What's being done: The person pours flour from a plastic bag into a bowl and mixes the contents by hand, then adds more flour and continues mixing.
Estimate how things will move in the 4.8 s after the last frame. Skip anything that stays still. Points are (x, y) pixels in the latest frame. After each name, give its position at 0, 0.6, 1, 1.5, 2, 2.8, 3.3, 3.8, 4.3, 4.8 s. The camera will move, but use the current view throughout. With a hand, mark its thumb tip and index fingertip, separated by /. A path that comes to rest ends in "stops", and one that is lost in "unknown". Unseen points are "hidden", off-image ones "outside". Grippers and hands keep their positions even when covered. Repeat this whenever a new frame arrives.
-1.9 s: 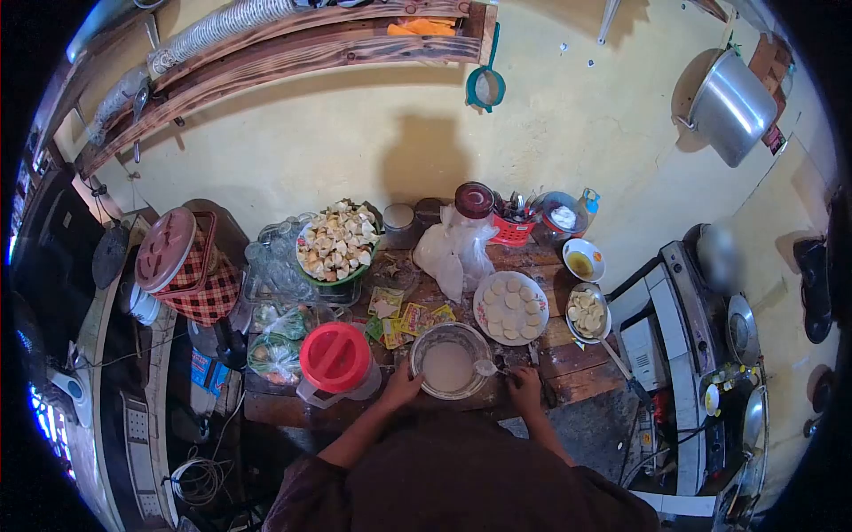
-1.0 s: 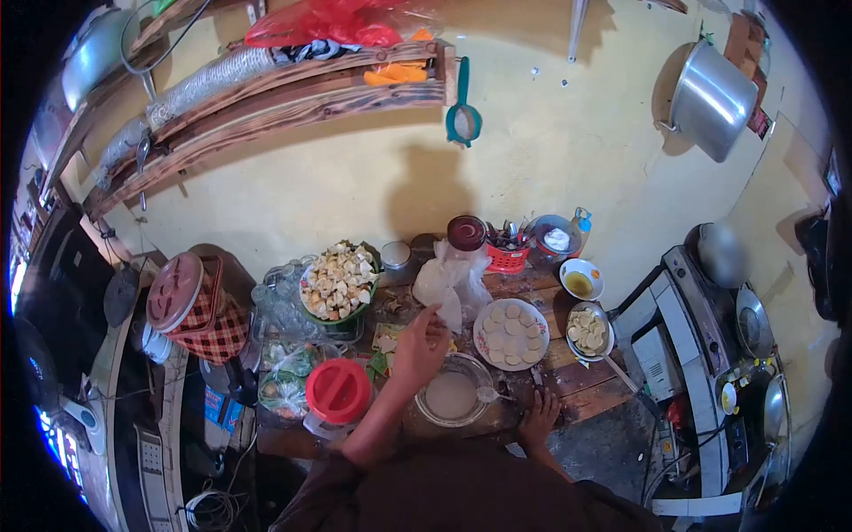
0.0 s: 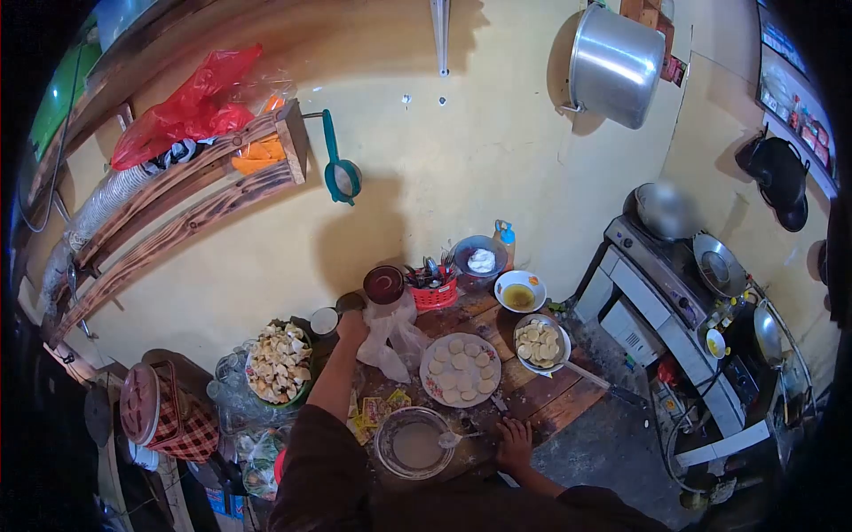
clear plastic bag of flour: (367, 335) (346, 332) (316, 392) (347, 461) (331, 469) (360, 498) stops
plastic pitcher with red lid: (281, 465) (281, 465) (281, 465) (281, 465) (281, 465) (281, 465) (281, 465) (298, 476) (290, 497) (259, 518)
left hand: (366, 325)/(360, 318) (329, 312)/(324, 309) (288, 369)/(279, 368) (337, 465)/(328, 459) (313, 465)/(313, 461) (335, 490)/(330, 482) (345, 506)/(335, 497) (329, 483)/(273, 453) (313, 513)/(258, 480) (277, 531)/(217, 500)

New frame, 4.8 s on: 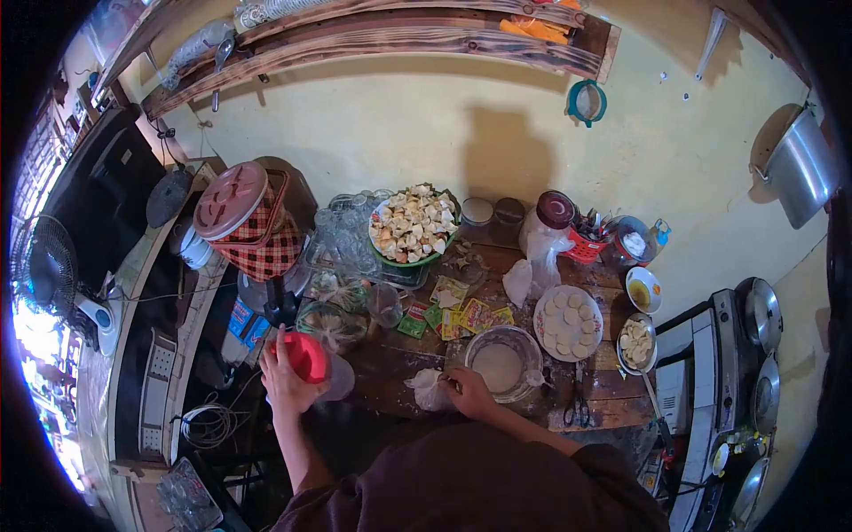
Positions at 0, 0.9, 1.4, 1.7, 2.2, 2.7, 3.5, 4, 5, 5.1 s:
left hand: (323, 386)/(280, 327) (327, 361)/(280, 327) (339, 343)/(280, 320) (331, 348)/(293, 330) (414, 397)/(420, 382) (421, 395)/(416, 387) (420, 405)/(413, 394) (419, 403)/(414, 395) (421, 399)/(420, 384) (422, 399)/(420, 383)
right hand: (443, 384)/(443, 381) (426, 380)/(426, 378) (422, 392)/(425, 381) (426, 393)/(429, 382) (437, 388)/(433, 380) (431, 389)/(429, 382) (432, 396)/(423, 389) (433, 397)/(426, 393) (433, 397)/(435, 385) (433, 395)/(435, 383)

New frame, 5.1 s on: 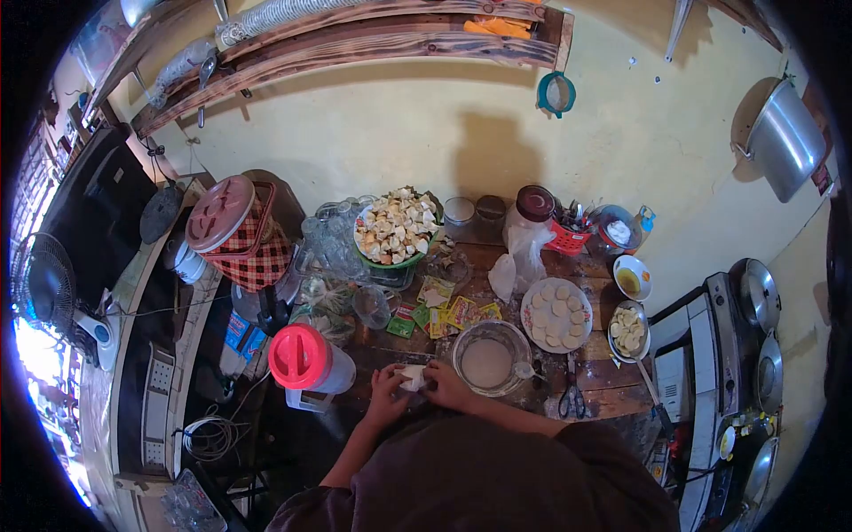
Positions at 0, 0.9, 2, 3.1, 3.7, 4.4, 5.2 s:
clear plastic bag of flour: (413, 379) (412, 387) (402, 386) (403, 387) (407, 387) (394, 378) (441, 359)
left hand: (411, 396)/(409, 380) (416, 406)/(415, 385) (406, 395)/(391, 379) (387, 384)/(378, 373) (390, 383)/(383, 375) (405, 410)/(378, 362) (449, 386)/(422, 346)
right hand: (422, 391)/(423, 380) (418, 401)/(416, 389) (417, 397)/(416, 382) (423, 398)/(423, 387) (424, 399)/(423, 389) (406, 383)/(408, 374) (543, 366)/(550, 347)

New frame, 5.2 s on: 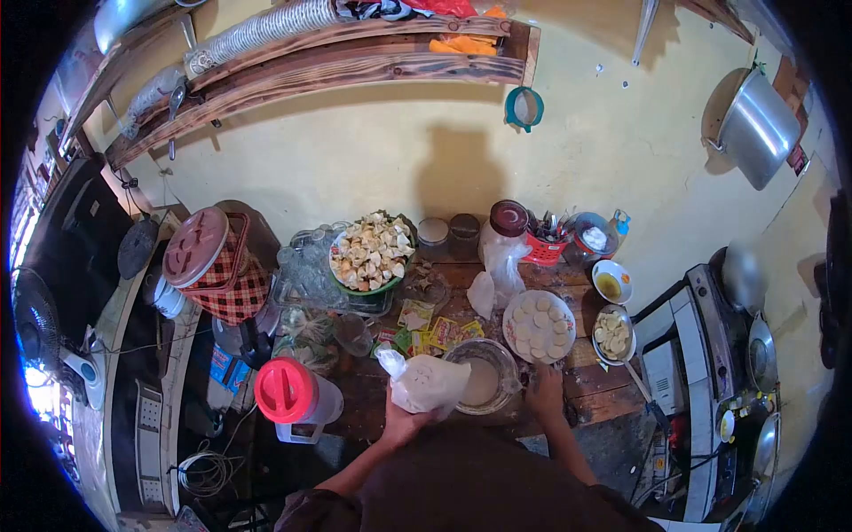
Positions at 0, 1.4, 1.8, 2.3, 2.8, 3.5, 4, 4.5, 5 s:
clear plastic bag of flour: (427, 383) (440, 388) (446, 391) (450, 385) (431, 379) (434, 379) (445, 381) stops
metal spoon: (524, 379) (480, 374) (490, 381) (506, 367) (500, 361) (508, 369) (485, 375) (494, 371) (503, 356)
left hand: (438, 409)/(407, 371) (451, 411)/(423, 374) (455, 414)/(432, 379) (449, 407)/(429, 379) (433, 396)/(415, 373) (438, 404)/(419, 375) (451, 413)/(427, 373) (451, 412)/(430, 373) (445, 406)/(420, 370)
right hand: (531, 379)/(536, 360) (505, 372)/(498, 369) (521, 357)/(508, 368) (543, 343)/(529, 352) (527, 368)/(522, 367) (531, 368)/(524, 371) (514, 379)/(505, 383) (522, 350)/(512, 364) (549, 340)/(538, 352)

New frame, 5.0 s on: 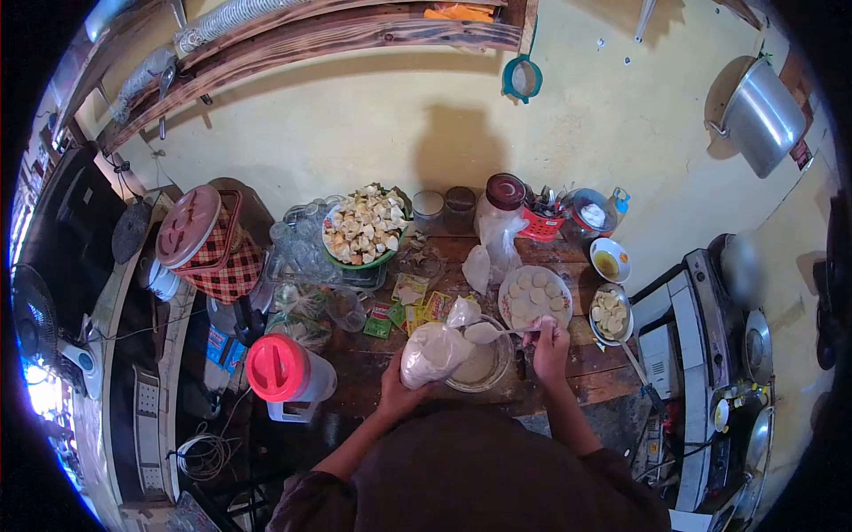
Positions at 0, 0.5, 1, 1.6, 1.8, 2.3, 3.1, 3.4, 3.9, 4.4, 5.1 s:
metal spoon: (498, 332) (485, 365) (494, 335) (476, 352) (486, 352) (498, 339) (489, 366) (491, 365) (485, 348) (490, 356) (507, 335)
right hand: (545, 317)/(534, 328) (493, 372)/(492, 367) (538, 342)/(527, 348) (499, 343)/(492, 353) (509, 335)/(501, 349) (541, 319)/(528, 333) (497, 373)/(494, 368) (508, 364)/(504, 360) (520, 365)/(514, 367) (513, 342)/(505, 357) (552, 322)/(539, 334)

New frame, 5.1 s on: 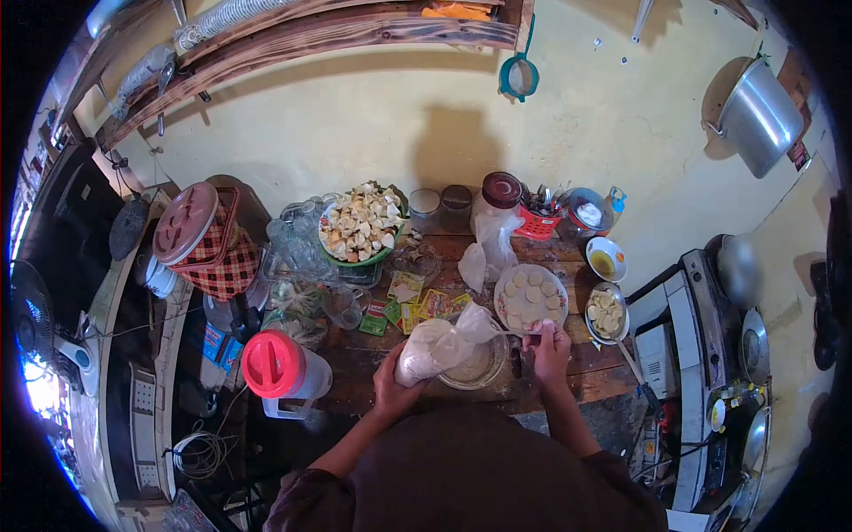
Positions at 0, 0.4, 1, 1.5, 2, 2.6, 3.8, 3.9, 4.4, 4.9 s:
metal spoon: (502, 332) (487, 355) (479, 339) (465, 352) (487, 347) (491, 337) (476, 363) (480, 361) (482, 342) (488, 346)
right hand: (547, 320)/(534, 331) (496, 367)/(496, 360) (517, 354)/(509, 358) (476, 363)/(476, 358) (507, 333)/(498, 349) (527, 317)/(517, 332) (485, 374)/(485, 371) (491, 371)/(490, 369) (505, 356)/(500, 361) (523, 327)/(510, 343)

